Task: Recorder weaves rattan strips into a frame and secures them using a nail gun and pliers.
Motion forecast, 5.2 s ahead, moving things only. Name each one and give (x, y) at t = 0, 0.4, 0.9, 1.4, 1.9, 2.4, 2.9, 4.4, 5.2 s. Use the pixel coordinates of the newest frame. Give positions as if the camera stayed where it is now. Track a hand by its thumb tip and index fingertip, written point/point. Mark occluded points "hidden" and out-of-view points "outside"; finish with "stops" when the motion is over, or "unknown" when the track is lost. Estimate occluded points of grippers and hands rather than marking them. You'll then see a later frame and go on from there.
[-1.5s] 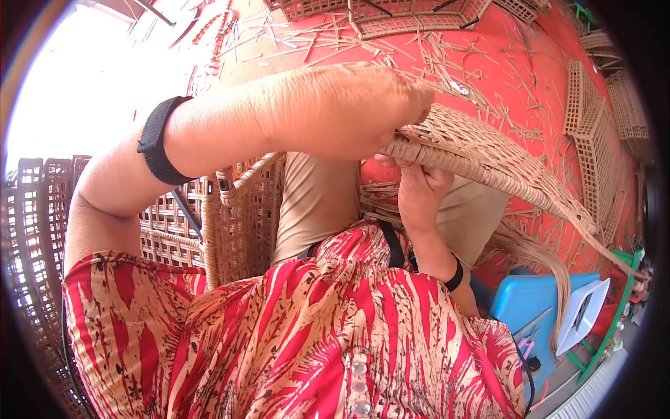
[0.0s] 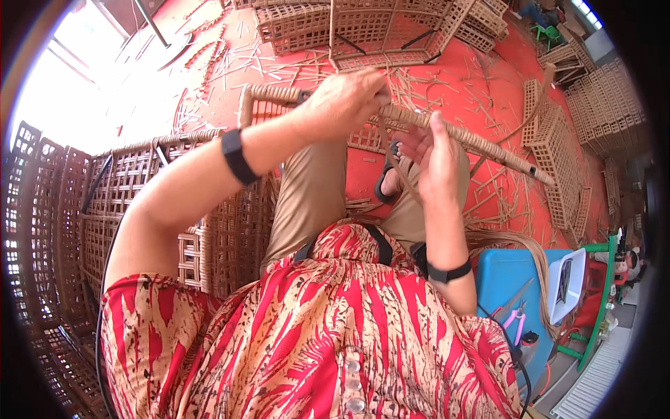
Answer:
woven rattan basket frame: (393, 124) (389, 75) (392, 75) (429, 117) (425, 144) (420, 145) (409, 149) stops
long rattan strip: (406, 183) (408, 100) (409, 103) (549, 134) (538, 185) (537, 191) (524, 198) stops
left hand: (383, 99)/(379, 95) (390, 20)/(382, 20) (392, 31)/(382, 32) (412, 129)/(409, 129) (418, 184)/(413, 165) (422, 197)/(419, 175) (392, 205)/(400, 173) (400, 193)/(410, 186) (414, 186)/(417, 181)
right hand: (440, 114)/(419, 120) (428, 25)/(420, 37) (430, 31)/(423, 43) (459, 122)/(442, 130) (446, 176)/(427, 176) (432, 190)/(421, 187) (431, 196)/(427, 188) (426, 189)/(426, 184) (433, 193)/(431, 191)

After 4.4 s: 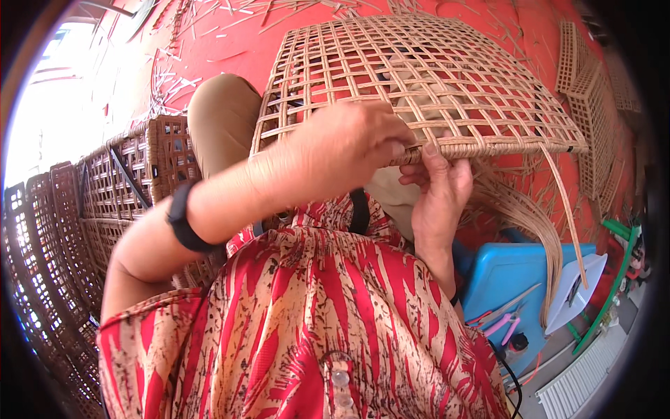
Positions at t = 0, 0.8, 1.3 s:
left hand: (395, 150)/(410, 139) (418, 137)/(422, 130) (419, 142)/(422, 139)
right hand: (432, 143)/(434, 134) (441, 150)/(440, 144) (448, 155)/(444, 149)

